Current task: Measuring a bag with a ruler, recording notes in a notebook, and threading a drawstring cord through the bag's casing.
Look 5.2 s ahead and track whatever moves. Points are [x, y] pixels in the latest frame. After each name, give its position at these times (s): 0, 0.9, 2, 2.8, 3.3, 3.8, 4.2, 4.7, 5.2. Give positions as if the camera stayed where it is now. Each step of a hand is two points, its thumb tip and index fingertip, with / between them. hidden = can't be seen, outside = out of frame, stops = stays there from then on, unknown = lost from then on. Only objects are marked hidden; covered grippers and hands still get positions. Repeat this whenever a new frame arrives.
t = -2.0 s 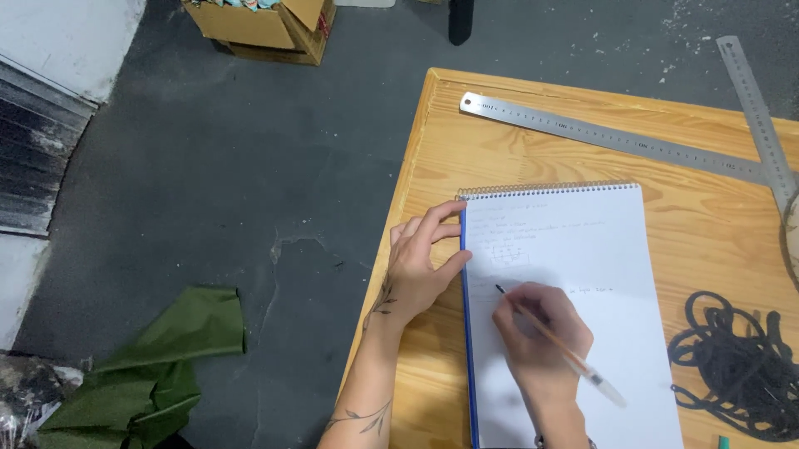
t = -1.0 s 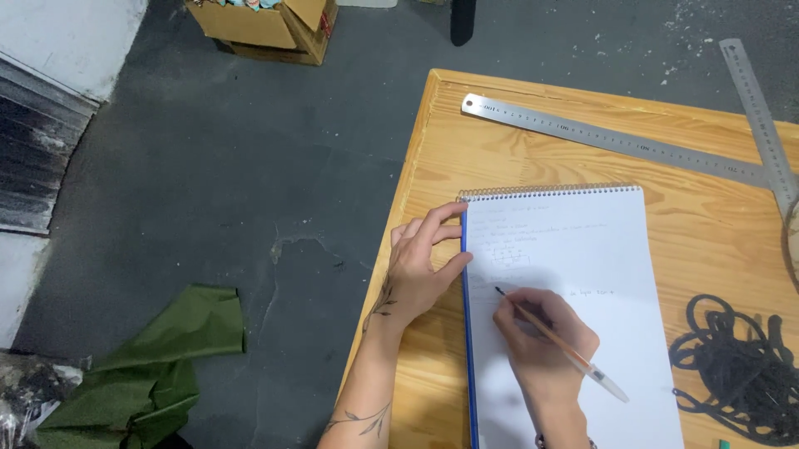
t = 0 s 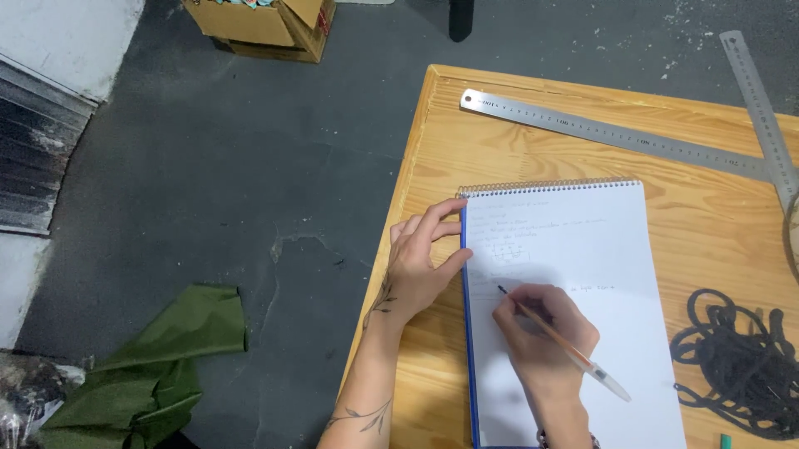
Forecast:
orange ballpoint pen: [564, 343] [570, 341] [603, 336] [597, 325] [594, 324] [596, 326] [601, 327] [590, 325] [606, 331]
right hand: [511, 301]/[513, 297] [516, 299]/[518, 297] [538, 295]/[542, 291] [526, 293]/[531, 289] [527, 292]/[530, 289] [533, 291]/[535, 288] [535, 291]/[537, 288] [526, 292]/[530, 289] [542, 291]/[543, 288]

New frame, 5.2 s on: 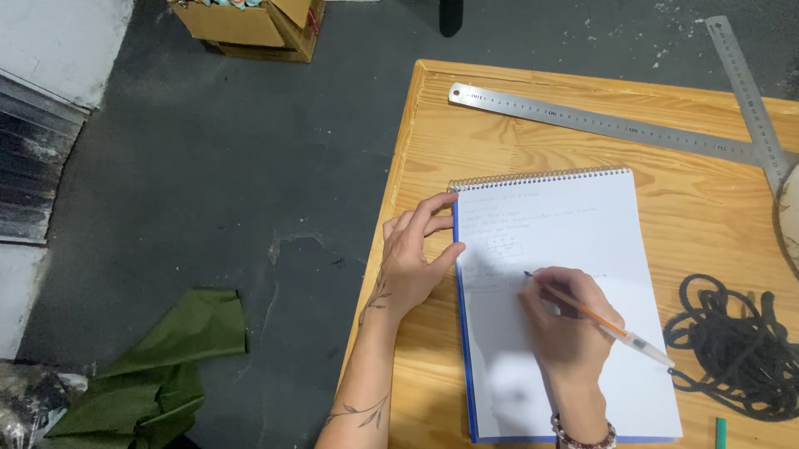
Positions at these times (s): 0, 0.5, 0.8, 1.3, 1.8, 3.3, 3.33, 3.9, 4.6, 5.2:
orange ballpoint pen: [599, 319] [603, 318] [608, 320] [612, 318] [616, 318] [626, 314] [630, 315] [653, 291] [660, 321] [633, 314]
spiral notebook: [562, 303] [562, 303] [562, 303] [562, 303] [562, 303] [562, 303] [562, 303] [582, 317] [584, 328] [585, 321]
left hand: [462, 246]/[459, 200] [462, 246]/[458, 200] [462, 247]/[459, 201] [463, 244]/[458, 200] [464, 244]/[459, 199] [463, 249]/[459, 199] [464, 249]/[459, 199] [474, 250]/[469, 202] [488, 245]/[491, 220] [496, 255]/[495, 226]
right hand: [535, 282]/[536, 278] [538, 281]/[539, 279] [542, 283]/[545, 282] [545, 282]/[549, 280] [549, 282]/[551, 279] [554, 283]/[559, 281] [558, 283]/[564, 280] [576, 292]/[585, 294] [577, 284]/[594, 294] [559, 276]/[567, 279]

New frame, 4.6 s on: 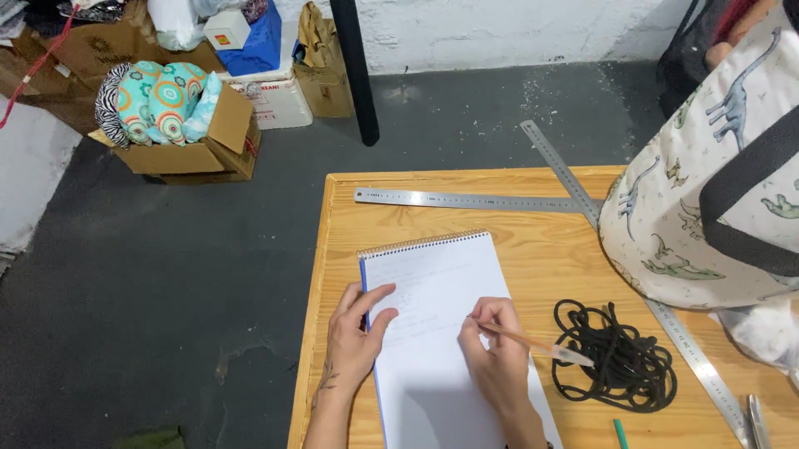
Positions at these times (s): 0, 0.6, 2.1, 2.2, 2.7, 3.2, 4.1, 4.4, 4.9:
orange ballpoint pen: [529, 340] [516, 341] [506, 340] [505, 341] [520, 341] [538, 337] [499, 279] stops
spiral notebook: [451, 352] [416, 336] stops
left hand: [394, 307]/[395, 287] [402, 314]/[398, 291] [403, 316]/[400, 295] [403, 316]/[400, 295] [403, 316]/[401, 296] [401, 312]/[396, 291] [315, 288]/[306, 270] [328, 294]/[305, 278] [327, 295]/[305, 280]
right hand: [469, 325]/[480, 330] [456, 322]/[461, 323] [451, 327]/[448, 325] [451, 328]/[447, 326] [460, 325]/[459, 323] [474, 317]/[483, 313] [515, 315]/[509, 317] [464, 337]/[469, 352] [458, 334]/[462, 352]

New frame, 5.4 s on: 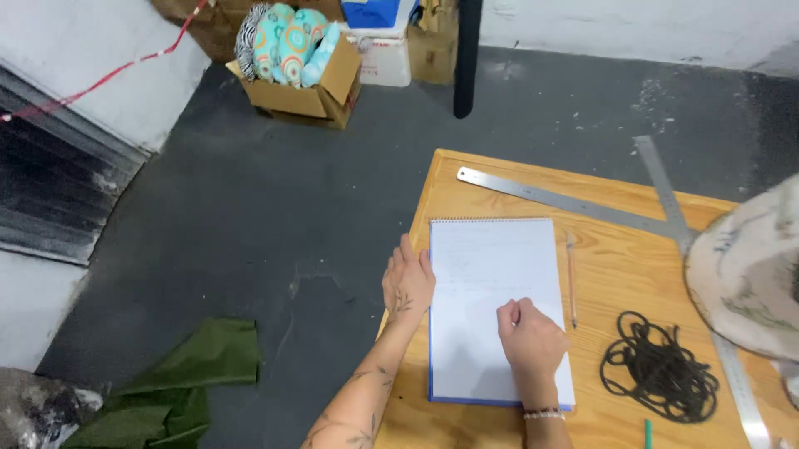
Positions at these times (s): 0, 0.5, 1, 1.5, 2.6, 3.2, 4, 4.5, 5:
spiral notebook: [497, 307] [497, 307] [497, 307] [492, 310] [486, 240] outside stops
dinosaur-print bag with black top: [752, 272] [752, 272] [752, 272] [752, 272] [752, 272] [752, 272] [639, 212] [508, 303] [522, 353]
black drawstring cord: hidden hidden outside outside outside outside [339, 244] outside outside
left hand: [423, 251]/[406, 234] [425, 247]/[408, 235] [417, 294]/[413, 272] [427, 346]/[426, 335] [424, 266]/[422, 260] [560, 406]/[567, 401] outside/[391, 353] outside outside
right hand: [520, 304]/[520, 328] [514, 304]/[522, 326] [561, 336]/[569, 345] [550, 379]/[552, 374] [547, 321]/[555, 310] outside unknown

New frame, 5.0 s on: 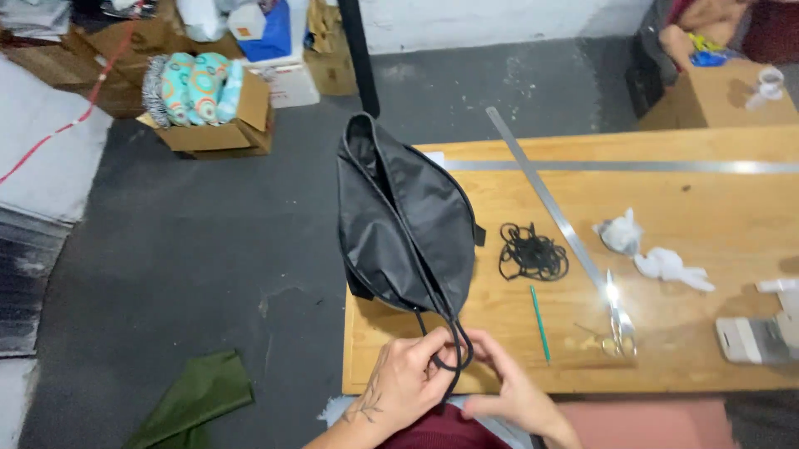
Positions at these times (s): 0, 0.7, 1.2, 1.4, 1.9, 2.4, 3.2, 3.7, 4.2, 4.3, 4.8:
black drawstring cord: [454, 352] [462, 316] [488, 374] [481, 352] [471, 333] [468, 334] [471, 334] [464, 336] [475, 337] stops
left hand: [447, 359]/[452, 356] outside/[510, 376] [465, 414]/[464, 424] [443, 398]/[461, 410] [453, 389]/[441, 391] [459, 377]/[462, 361] [449, 368]/[448, 364] [447, 367]/[451, 367] [458, 373]/[458, 367] [460, 374]/[459, 368] [463, 387]/[459, 373]
right hand: [460, 399]/[457, 332] [511, 423]/[499, 412] [497, 410]/[504, 404] [502, 392]/[505, 387] [473, 389]/[465, 382] [475, 364]/[471, 367] [465, 376]/[481, 386] [477, 384]/[473, 386] [468, 379]/[472, 380] [471, 374]/[474, 374] [473, 382]/[475, 376]

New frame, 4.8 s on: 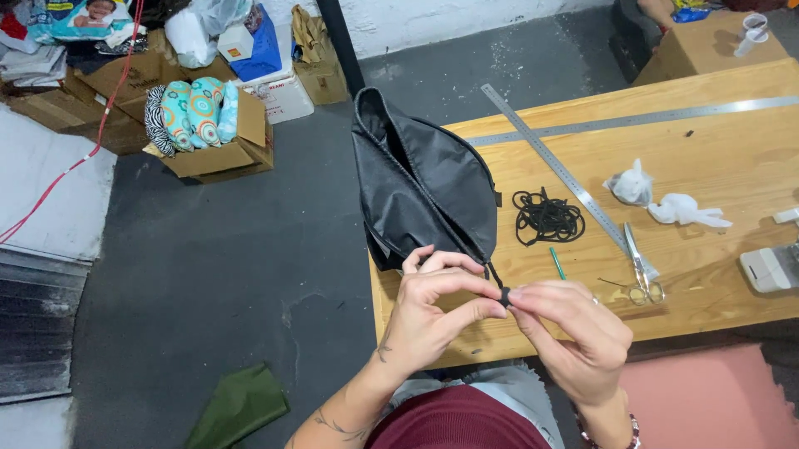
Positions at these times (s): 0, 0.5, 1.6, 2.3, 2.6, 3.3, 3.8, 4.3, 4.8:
black drawstring cord: [504, 296] [525, 294] [535, 305] [552, 306] [540, 308] [535, 339] [518, 344] [520, 344] [491, 328]
left hand: [505, 312]/[499, 301] [511, 300]/[519, 293] [512, 292]/[511, 296] [537, 299]/[524, 307] [541, 299]/[495, 311] [519, 341]/[491, 339] [517, 345]/[516, 334] [512, 339]/[510, 329] [489, 344]/[490, 334]
right hand: [514, 306]/[515, 298] [541, 291]/[544, 290] [554, 320]/[562, 324] [533, 321]/[546, 296] [541, 322]/[545, 308] [529, 351]/[529, 332] [523, 368]/[524, 347] [518, 367]/[523, 336] [532, 343]/[532, 338]

